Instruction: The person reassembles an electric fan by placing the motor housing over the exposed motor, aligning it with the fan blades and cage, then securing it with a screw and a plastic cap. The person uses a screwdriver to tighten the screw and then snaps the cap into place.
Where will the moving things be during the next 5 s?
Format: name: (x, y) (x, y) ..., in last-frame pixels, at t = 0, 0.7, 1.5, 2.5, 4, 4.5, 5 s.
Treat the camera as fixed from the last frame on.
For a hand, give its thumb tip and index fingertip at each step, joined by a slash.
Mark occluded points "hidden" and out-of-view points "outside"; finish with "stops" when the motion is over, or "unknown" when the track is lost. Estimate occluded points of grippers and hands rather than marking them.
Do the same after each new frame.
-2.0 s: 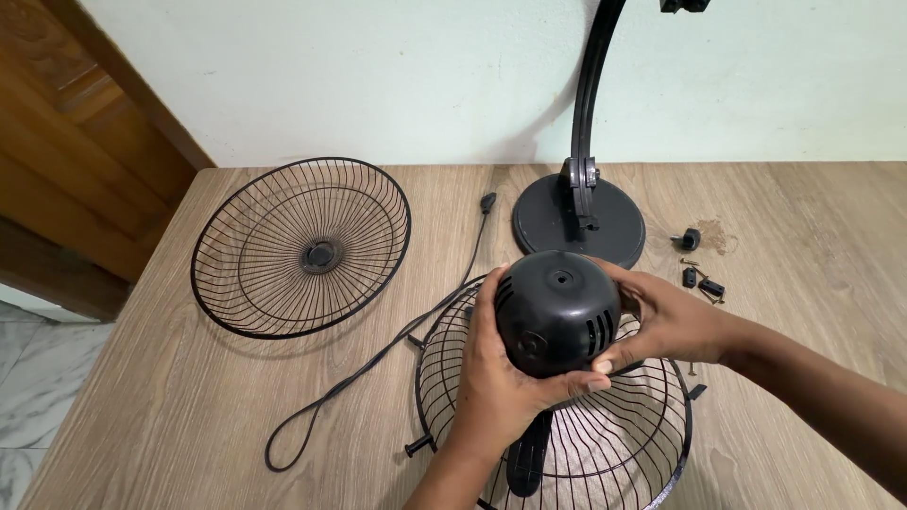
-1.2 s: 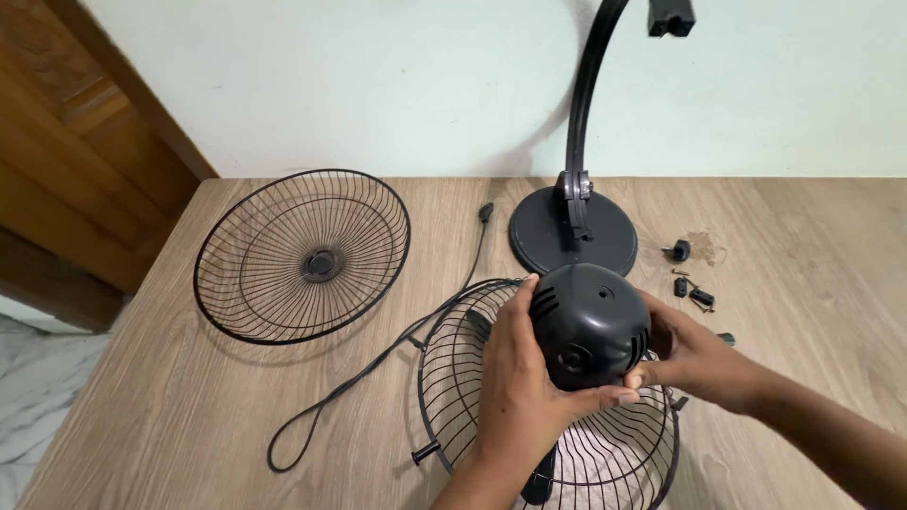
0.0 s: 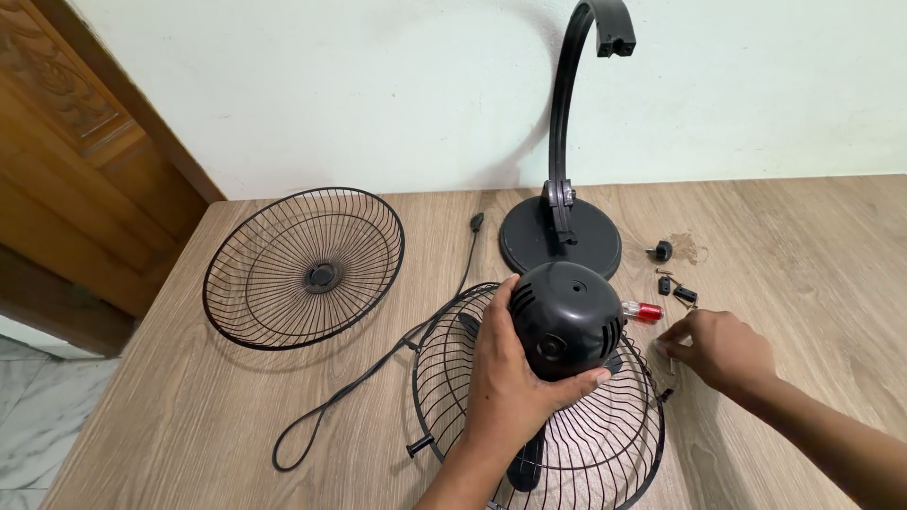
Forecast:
small white washer: (658, 346) (620, 263) (574, 285) stops
metal screw: (672, 366) (672, 366) (672, 366) hidden (584, 285) hidden hidden
right hand: (663, 350)/(669, 344) (640, 267)/(632, 271) (578, 283)/(589, 279) (672, 363)/(674, 362) (589, 282)/(608, 287) (572, 281)/(590, 294) (559, 289)/(584, 287)

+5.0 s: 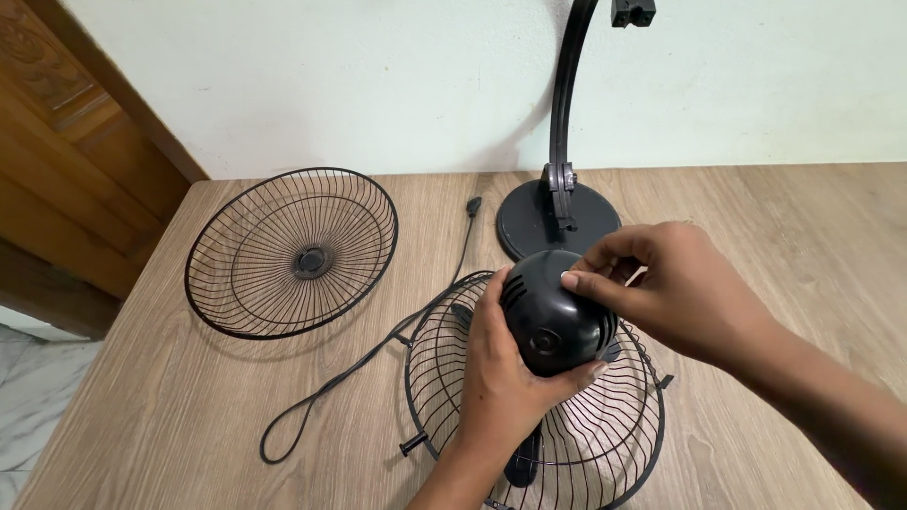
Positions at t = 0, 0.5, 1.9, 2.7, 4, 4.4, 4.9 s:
metal screw: hidden hidden (586, 279) (586, 279) (581, 277) (565, 277) (590, 286)
red and yellow screwdriver: (639, 302) (639, 302) (639, 302) (677, 183) (674, 213) (618, 230) (635, 218)
right hand: (565, 284)/(590, 281) (574, 271)/(595, 277) (647, 234)/(639, 240) (712, 171)/(710, 157) (680, 190)/(747, 139) (635, 225)/(657, 177) (648, 206)/(672, 152)

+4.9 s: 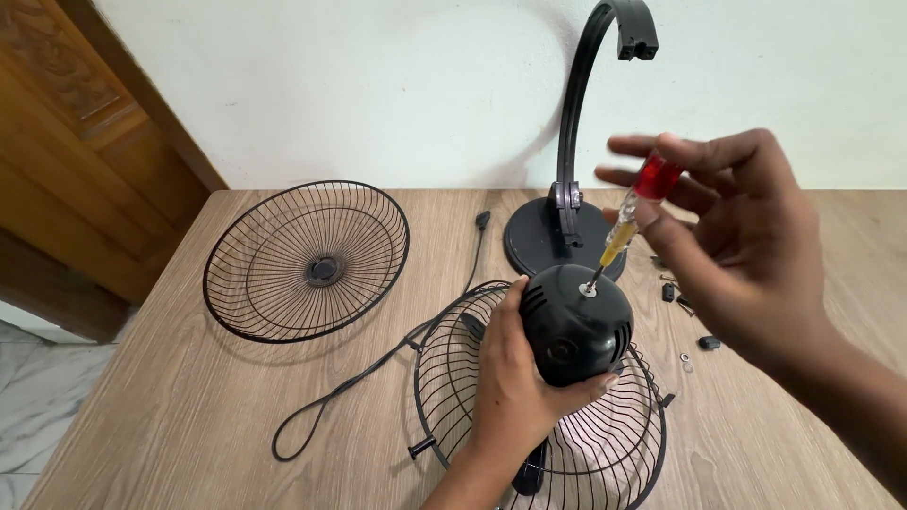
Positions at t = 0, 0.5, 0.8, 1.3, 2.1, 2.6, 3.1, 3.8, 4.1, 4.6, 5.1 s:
right hand: (644, 216)/(665, 167) (638, 224)/(654, 166) (633, 233)/(617, 163) (628, 223)/(634, 156) (635, 194)/(641, 142) (638, 194)/(629, 137) (632, 205)/(637, 162) (644, 198)/(632, 166) (640, 190)/(633, 157) (629, 199)/(655, 177) (646, 191)/(655, 144)

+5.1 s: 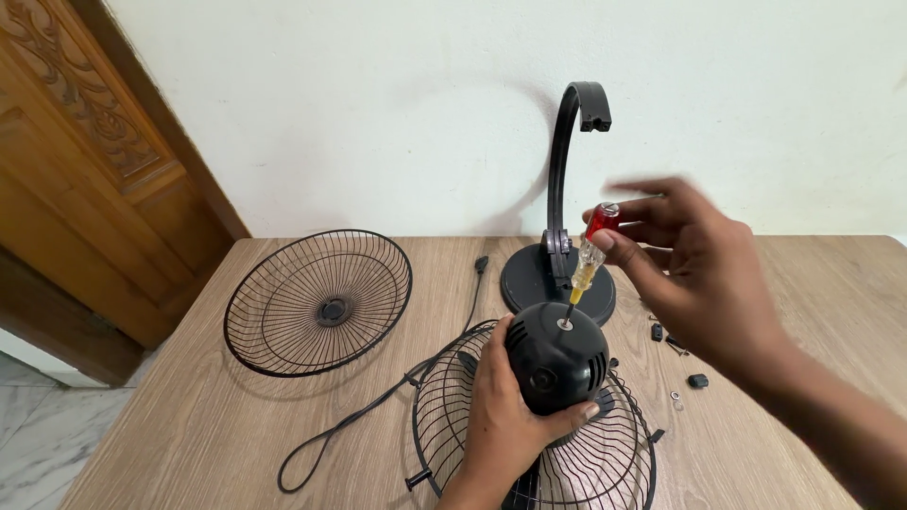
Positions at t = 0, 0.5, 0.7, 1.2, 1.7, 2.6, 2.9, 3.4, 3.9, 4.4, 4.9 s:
black motor housing: (558, 357) (558, 358) (558, 358) (554, 357) (557, 359) (562, 367) (561, 366) (572, 367) stops
red and yellow screwdriver: (590, 261) (588, 263) (590, 266) (587, 260) (584, 263) (606, 272) (598, 271) (585, 260) (581, 263) (592, 267) (584, 263)
left hand: (600, 410)/(504, 318) (599, 411)/(502, 318) (599, 410)/(502, 320) (598, 407)/(500, 321) (601, 412)/(504, 319) (604, 420)/(510, 323) (604, 417)/(508, 323) (608, 370)/(555, 320) (601, 354)/(559, 314) (605, 357)/(563, 322) (600, 356)/(564, 323)
right hand: (605, 245)/(612, 206) (596, 247)/(610, 225) (593, 254)/(606, 203) (603, 246)/(599, 216) (590, 260)/(589, 217) (593, 258)/(639, 231) (599, 251)/(606, 216) (600, 262)/(595, 210) (579, 252)/(601, 210) (588, 250)/(620, 226) (584, 242)/(583, 208)

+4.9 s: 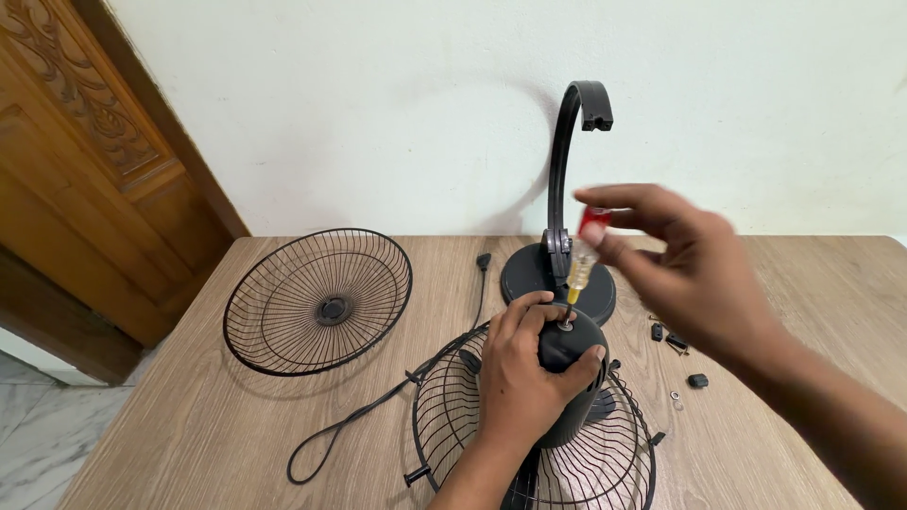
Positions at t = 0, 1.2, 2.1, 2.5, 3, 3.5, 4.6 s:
right hand: (584, 238)/(583, 204) (590, 247)/(606, 214) (579, 246)/(573, 214) (593, 255)/(593, 197) (599, 261)/(604, 211) (597, 250)/(603, 209) (591, 252)/(610, 227)

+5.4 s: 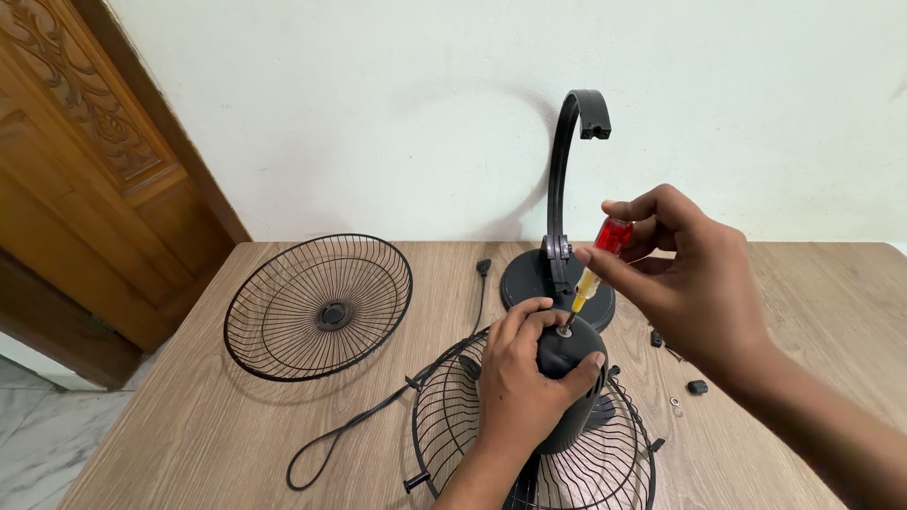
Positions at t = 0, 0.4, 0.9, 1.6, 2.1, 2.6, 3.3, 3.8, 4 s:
red and yellow screwdriver: (595, 271) (600, 270) (588, 267) (586, 268) (592, 266) (586, 266) (616, 235) (685, 335) (693, 386)
left hand: (601, 361)/(562, 325) (600, 362)/(563, 327) (602, 359)/(562, 325) (603, 360)/(559, 327) (603, 358)/(559, 330) (601, 354)/(559, 325) (597, 358)/(559, 328) (559, 332)/(558, 331) (552, 324)/(555, 323)
right hand: (591, 256)/(611, 231) (594, 253)/(625, 232) (594, 255)/(600, 229) (582, 252)/(594, 214) (590, 241)/(605, 222) (582, 259)/(592, 226) (632, 202)/(648, 192) (709, 333)/(698, 346) (706, 386)/(710, 391)

